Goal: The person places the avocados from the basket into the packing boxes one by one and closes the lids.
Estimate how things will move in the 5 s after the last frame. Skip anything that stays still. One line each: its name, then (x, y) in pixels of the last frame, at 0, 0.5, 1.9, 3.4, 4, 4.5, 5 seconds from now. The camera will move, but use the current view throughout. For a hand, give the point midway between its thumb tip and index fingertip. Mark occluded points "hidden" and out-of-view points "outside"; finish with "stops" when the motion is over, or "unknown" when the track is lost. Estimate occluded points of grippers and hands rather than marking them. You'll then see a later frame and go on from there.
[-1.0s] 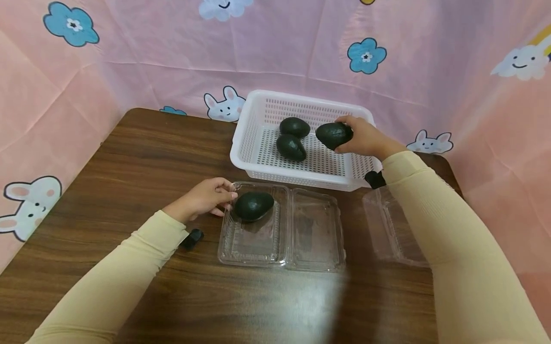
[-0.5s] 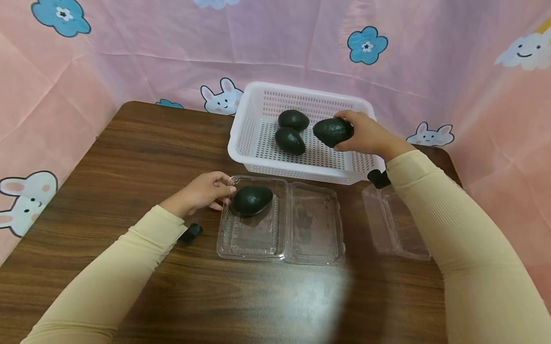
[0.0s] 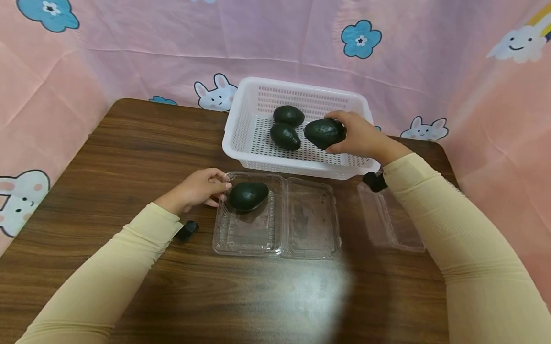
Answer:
dark green avocado: (324, 133) (320, 141) (284, 183) (253, 218) (249, 224) (249, 228) (248, 229)
right hand: (318, 135) (313, 144) (277, 183) (246, 215) (244, 219) (244, 224) (243, 226)

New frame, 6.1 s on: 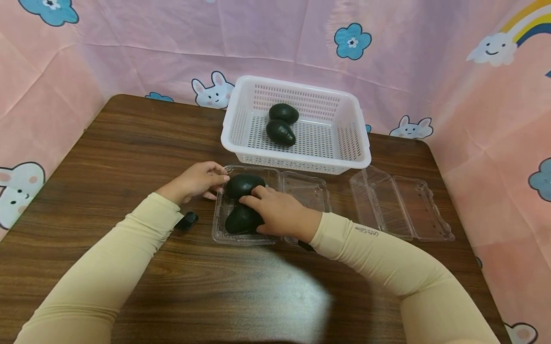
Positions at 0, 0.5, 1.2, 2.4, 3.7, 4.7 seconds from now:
right hand: (240, 215) (249, 203) (283, 194) (316, 222) (323, 230) (329, 229)

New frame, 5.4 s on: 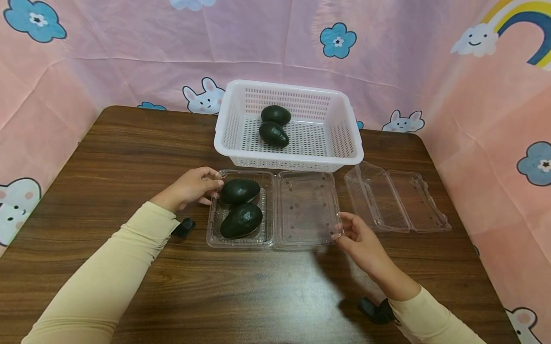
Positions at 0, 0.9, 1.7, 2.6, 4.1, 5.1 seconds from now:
dark green avocado: (241, 221) (241, 221) (241, 221) (247, 224) (267, 224) (276, 221)
left hand: (214, 181) (214, 182) (214, 184) (214, 187) (220, 200) (223, 205)
right hand: (329, 225) (327, 224) (319, 219) (310, 209) (293, 206) (288, 213)

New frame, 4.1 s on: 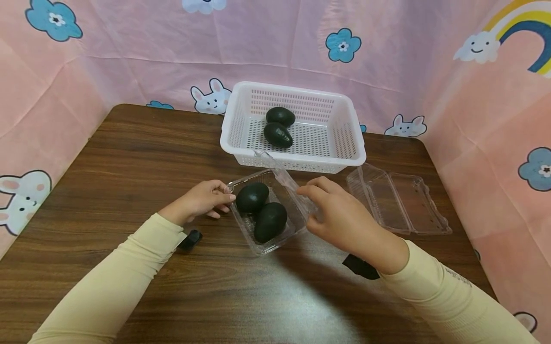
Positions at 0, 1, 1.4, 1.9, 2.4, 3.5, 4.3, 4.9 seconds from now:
dark green avocado: (270, 222) (279, 218) (281, 217) (284, 215) (286, 212) stops
clear plastic clamshell box: (270, 205) (272, 205) (274, 205) (277, 203) (278, 202) stops
right hand: (296, 203) (291, 209) (291, 213) (289, 216) (287, 226) (307, 222) (301, 230) (298, 231)

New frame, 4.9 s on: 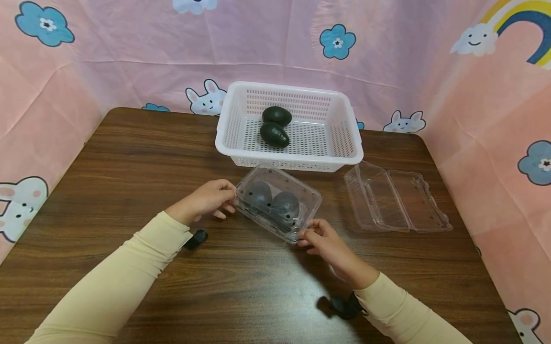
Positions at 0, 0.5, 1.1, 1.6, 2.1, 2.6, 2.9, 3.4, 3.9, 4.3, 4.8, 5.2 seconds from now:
dark green avocado: (285, 209) (286, 208) (285, 205) (282, 201) (278, 199) (272, 196) (270, 195) (265, 194) (259, 193) (255, 192) (252, 192) (250, 192)
clear plastic clamshell box: (278, 204) (279, 202) (276, 200) (273, 199) (267, 197) (262, 194) (258, 193) (254, 192) (248, 190) (244, 190) (240, 189) (238, 189)
left hand: (228, 195) (228, 198) (227, 204) (225, 207) (221, 208) (216, 207) (213, 205) (208, 204) (203, 203) (199, 203) (196, 202) (194, 201)
right hand: (295, 231) (298, 229) (300, 221) (300, 213) (295, 208) (289, 207) (287, 205) (282, 204) (276, 202) (272, 201) (268, 200) (266, 201)

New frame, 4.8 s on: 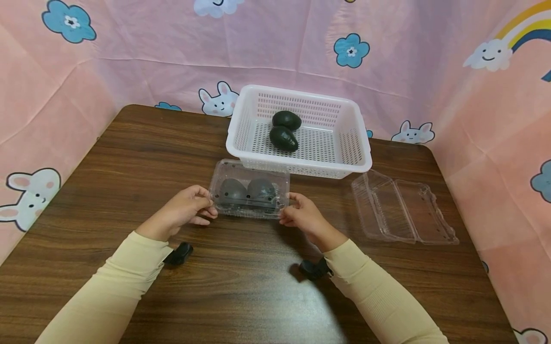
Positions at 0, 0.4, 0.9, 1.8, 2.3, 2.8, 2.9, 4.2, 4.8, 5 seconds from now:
left hand: (204, 201) (203, 200) (201, 199) (198, 198) (186, 188) (195, 178) (198, 177) (267, 188) (292, 191) (302, 194)
right hand: (275, 203) (273, 203) (272, 203) (279, 200) (286, 202) (292, 204) (294, 204) (342, 192) (362, 182) (373, 180)

